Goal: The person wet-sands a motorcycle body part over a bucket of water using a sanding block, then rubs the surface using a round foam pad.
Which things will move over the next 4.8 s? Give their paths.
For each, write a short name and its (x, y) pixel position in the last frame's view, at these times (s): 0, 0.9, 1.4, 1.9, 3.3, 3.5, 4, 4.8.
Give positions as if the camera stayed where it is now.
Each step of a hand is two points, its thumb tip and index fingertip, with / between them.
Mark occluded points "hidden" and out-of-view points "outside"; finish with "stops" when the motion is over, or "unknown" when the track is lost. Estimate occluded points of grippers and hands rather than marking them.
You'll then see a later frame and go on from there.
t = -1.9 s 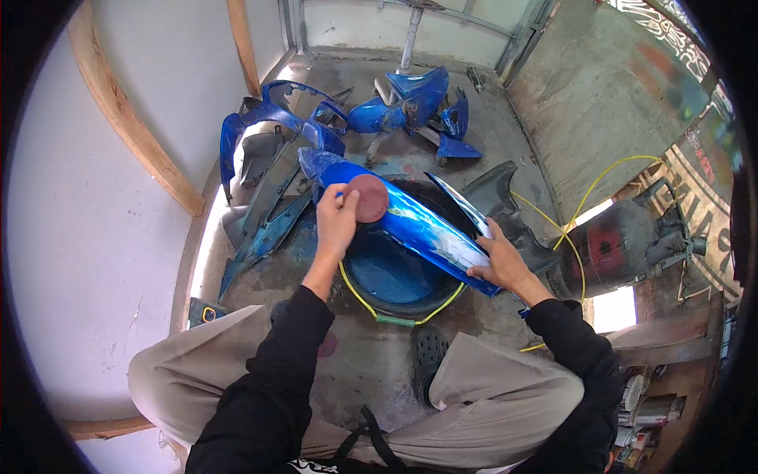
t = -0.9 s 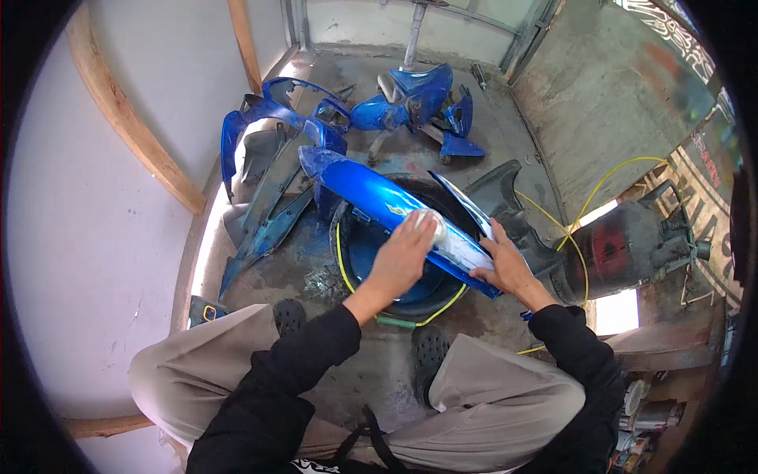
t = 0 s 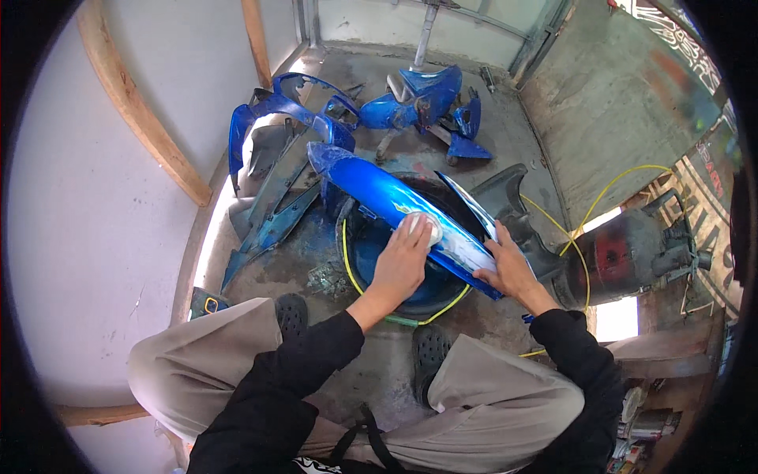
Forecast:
round sanding pad: (424, 229) (412, 226) (432, 233) (429, 230) (300, 119) (282, 147) (378, 191) (388, 189)
left hand: (410, 237)/(415, 208) (404, 237)/(409, 210) (418, 242)/(422, 211) (416, 236)/(421, 207) (299, 116)/(294, 119) (287, 136)/(286, 139) (374, 210)/(381, 184) (389, 208)/(395, 182)
right hand: (474, 273)/(483, 241) (472, 272)/(480, 239) (474, 272)/(484, 240) (473, 272)/(483, 241) (458, 260)/(463, 226) (460, 261)/(466, 227) (454, 257)/(473, 243) (457, 257)/(477, 242)

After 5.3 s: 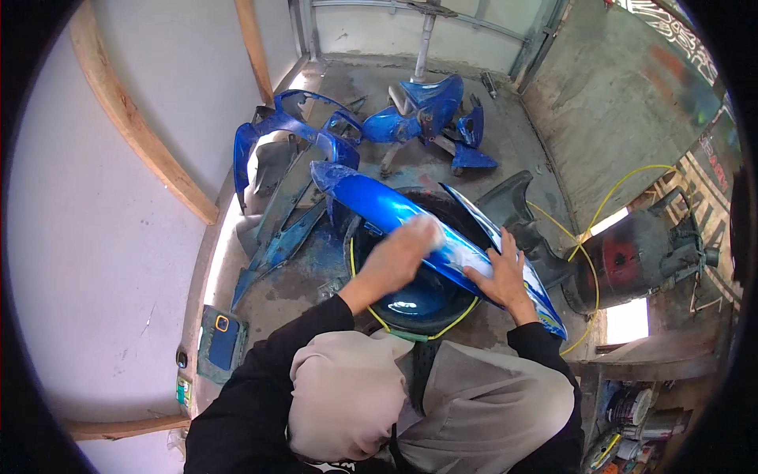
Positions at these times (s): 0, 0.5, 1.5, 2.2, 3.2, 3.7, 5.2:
round sanding pad: (428, 231) (430, 246) (397, 207) (387, 194) (427, 213) (443, 227) (385, 207)
left hand: (411, 245)/(423, 218) (413, 252)/(425, 226) (393, 225)/(400, 202) (394, 213)/(398, 192) (424, 227)/(434, 215) (430, 230)/(437, 220) (386, 226)/(387, 200)

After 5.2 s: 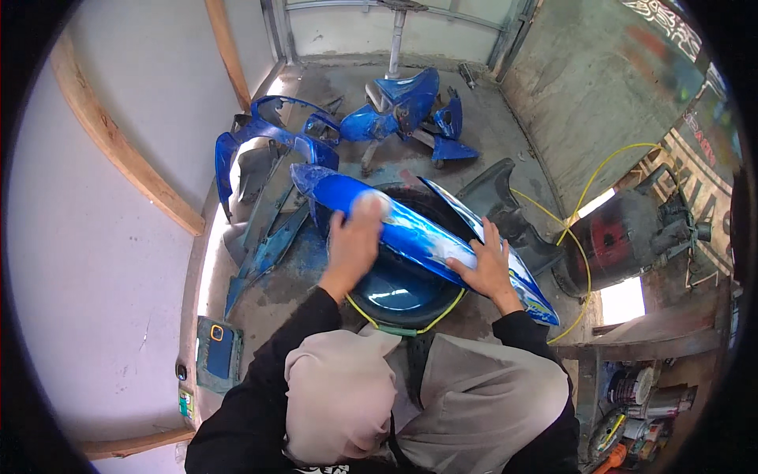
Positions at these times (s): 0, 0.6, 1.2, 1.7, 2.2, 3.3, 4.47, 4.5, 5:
round sanding pad: (373, 205) (331, 189) (352, 193) (343, 194) (348, 198) (360, 205) (390, 223) (395, 223) (400, 224)
left hand: (376, 224)/(375, 198) (345, 201)/(340, 184) (361, 209)/(357, 187) (356, 209)/(353, 190) (356, 213)/(353, 193) (368, 220)/(367, 197) (376, 223)/(374, 200) (382, 229)/(381, 205) (389, 234)/(391, 209)
right hand: (448, 261)/(471, 246) (448, 261)/(470, 245) (446, 260)/(468, 243) (446, 258)/(464, 236) (446, 258)/(470, 217) (445, 259)/(479, 219) unknown

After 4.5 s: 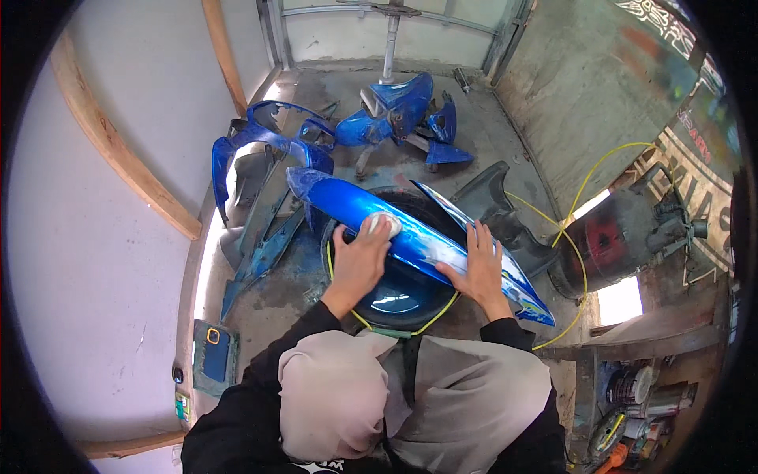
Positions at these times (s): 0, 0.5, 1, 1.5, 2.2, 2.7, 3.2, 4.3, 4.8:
round sanding pad: (383, 225) (387, 226) (372, 210) (350, 200) (361, 213) (393, 232) (401, 234) hidden (370, 277)
left hand: (370, 232)/(368, 207) (376, 236)/(378, 211) (367, 224)/(368, 200) (354, 220)/(354, 196) (369, 236)/(370, 210) (388, 250)/(395, 222) (385, 245)/(390, 219) (371, 271)/(369, 269) (366, 277)/(368, 274)

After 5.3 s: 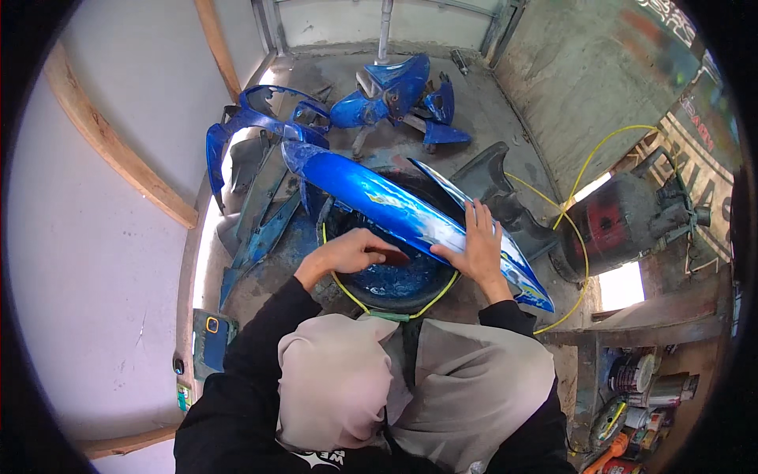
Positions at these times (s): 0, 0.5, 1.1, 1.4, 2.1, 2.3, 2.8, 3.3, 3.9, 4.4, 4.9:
round sanding pad: (391, 255) (399, 218) (363, 177) (375, 198) (318, 171) (382, 213) (386, 225) (363, 196) (347, 181) (390, 192) (355, 191)
left hand: (381, 257)/(401, 251) (382, 228)/(402, 202) (364, 191)/(362, 167) (372, 206)/(372, 182) (332, 185)/(325, 167) (374, 219)/(372, 194) (376, 238)/(383, 214) (368, 216)/(366, 191) (358, 200)/(355, 177) (389, 212)/(392, 186) (343, 172)/(352, 172)

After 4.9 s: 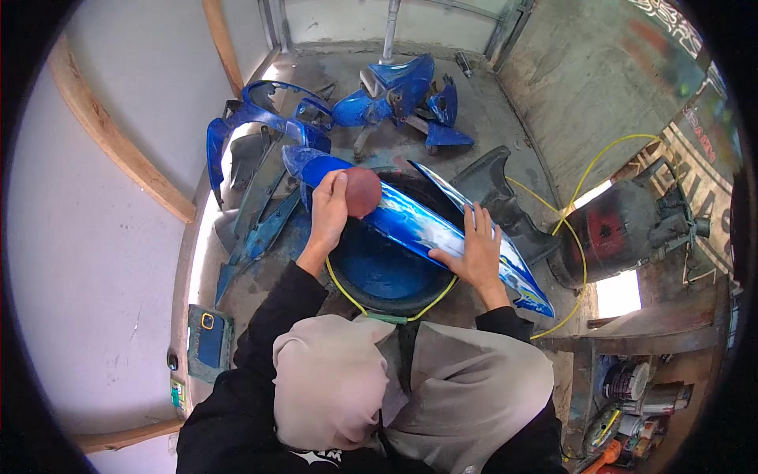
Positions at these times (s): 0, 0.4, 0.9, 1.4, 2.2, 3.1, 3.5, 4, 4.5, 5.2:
round sanding pad: (360, 191) (357, 195) (327, 175) (367, 199) (346, 198) (335, 190) (345, 193) (402, 230) (412, 225) (346, 168)
left hand: (348, 170)/(358, 171) (364, 197)/(357, 181) (331, 177)/(331, 161) (370, 225)/(374, 200) (354, 221)/(368, 196) (346, 212)/(361, 185) (350, 213)/(367, 184) (395, 243)/(417, 223) (400, 227)/(414, 206) (362, 176)/(364, 164)

